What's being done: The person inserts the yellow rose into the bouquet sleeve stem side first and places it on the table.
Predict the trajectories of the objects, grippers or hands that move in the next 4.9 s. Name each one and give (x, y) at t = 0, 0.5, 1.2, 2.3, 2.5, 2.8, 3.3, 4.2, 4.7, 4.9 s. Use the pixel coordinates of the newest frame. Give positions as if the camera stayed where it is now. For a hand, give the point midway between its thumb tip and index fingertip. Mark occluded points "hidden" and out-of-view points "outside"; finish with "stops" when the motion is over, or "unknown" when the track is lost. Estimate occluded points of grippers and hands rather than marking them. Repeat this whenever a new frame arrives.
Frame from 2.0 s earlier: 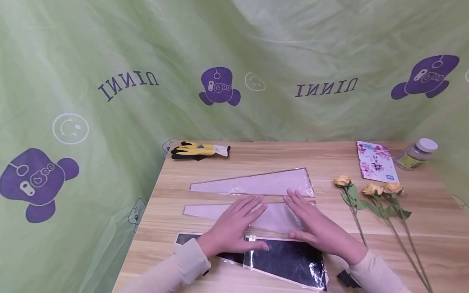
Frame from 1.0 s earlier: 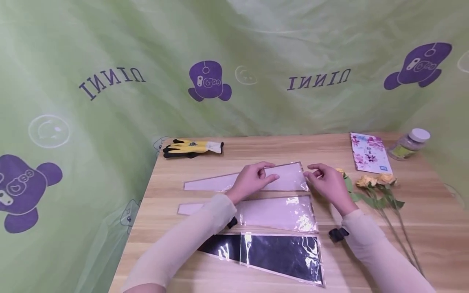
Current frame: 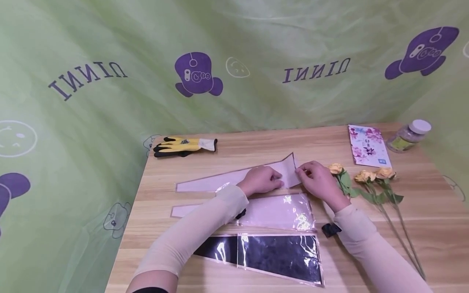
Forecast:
yellow rose: (346, 186) (346, 186) (346, 186) (339, 189) (347, 157) (345, 147) (346, 149) (319, 160) (316, 162) (313, 164)
left hand: (284, 181) (289, 166) (285, 168) (283, 167) (283, 168) (283, 168) (287, 168) (290, 166) stops
right hand: (299, 172) (292, 176) (331, 176) (343, 192) (347, 167) (351, 145) (349, 150) (331, 159) (325, 161) (322, 162)

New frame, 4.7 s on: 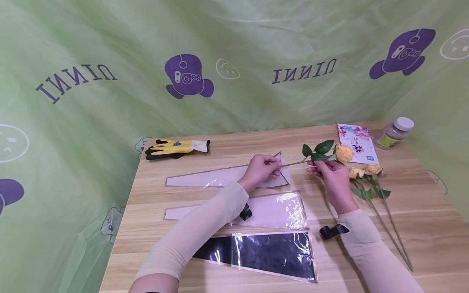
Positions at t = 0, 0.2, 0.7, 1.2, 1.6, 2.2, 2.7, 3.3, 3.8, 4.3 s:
yellow rose: (306, 160) (303, 162) (295, 162) (290, 164) (288, 165) (285, 165) (285, 165) (283, 164) (285, 163) (289, 169)
right hand: (315, 159) (312, 160) (307, 159) (302, 164) (301, 166) (304, 167) (316, 163) (309, 165) (305, 171) (298, 169)

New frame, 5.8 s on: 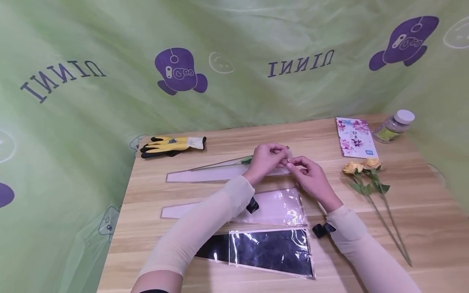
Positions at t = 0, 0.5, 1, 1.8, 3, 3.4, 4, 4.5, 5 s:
pink bouquet sleeve: (260, 208) (260, 208) (260, 208) (226, 228) (220, 218) (217, 217) (221, 215) (223, 214) (219, 211)
left hand: (290, 151) (252, 155) (239, 165) (251, 221) (289, 227) (287, 211) (285, 199) (283, 197) (282, 196)
right hand: (289, 164) (292, 166) (302, 168) (297, 202) (298, 210) (293, 209) (292, 204) (318, 193) (373, 191)

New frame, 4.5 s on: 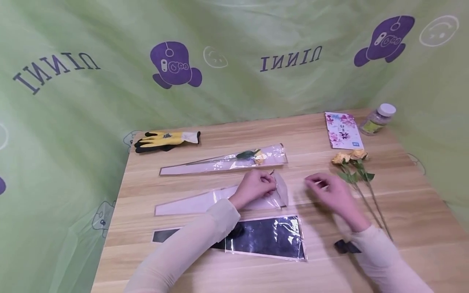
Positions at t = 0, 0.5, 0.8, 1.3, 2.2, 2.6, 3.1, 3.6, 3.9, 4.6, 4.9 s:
pink bouquet sleeve: (222, 199) (221, 197) (220, 196) (220, 196) (217, 195) (217, 195) (218, 196) (217, 198) (216, 196) (215, 192) (215, 192)
yellow rose: (352, 179) (352, 179) (347, 180) (339, 182) (325, 161) (313, 168) (308, 172) (299, 175) (300, 175) (284, 180) (282, 181)
right hand: (309, 183) (359, 180) (352, 183) (343, 180) (332, 159) (324, 166) (317, 170) (311, 171) (316, 169) (302, 179) (298, 182)

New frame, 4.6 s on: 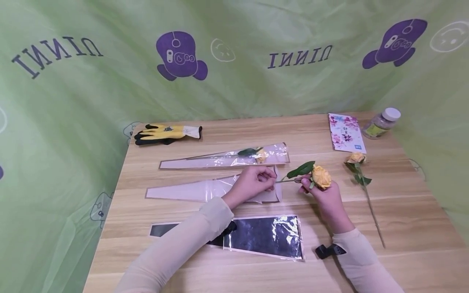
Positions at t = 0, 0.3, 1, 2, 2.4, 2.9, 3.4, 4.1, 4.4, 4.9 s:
pink bouquet sleeve: (216, 189) (216, 188) (217, 187) (221, 181) (222, 184) (223, 184) (222, 185) (226, 184) stops
yellow rose: (287, 180) (285, 181) (282, 181) (278, 181) (278, 180) (282, 180) (278, 176) (246, 175) (247, 173) (239, 176)
left hand: (276, 182) (276, 183) (275, 181) (278, 186) (281, 189) (283, 184) (284, 183) (289, 179) (290, 174) (277, 173)
right hand: (305, 179) (301, 182) (309, 179) (299, 193) (295, 187) (292, 187) (288, 183) (292, 188) stops

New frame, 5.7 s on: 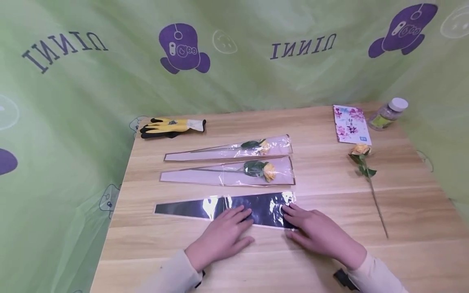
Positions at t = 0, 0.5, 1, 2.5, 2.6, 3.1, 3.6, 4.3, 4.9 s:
black bouquet sleeve: (231, 207) (230, 205) (228, 204) (222, 202) (222, 202) (221, 203) (221, 201) (221, 202) (222, 206)
yellow rose: (368, 174) (368, 174) (368, 174) (368, 174) (368, 174) (368, 174) (366, 174) (358, 164) (331, 185)
left hand: (254, 234) (253, 227) (252, 226) (274, 206) (274, 206) (274, 204) (273, 204) (276, 201) (280, 201)
right hand: (285, 228) (294, 212) (289, 212) (281, 213) (285, 210) (364, 170) (368, 171) (370, 163) (345, 183)

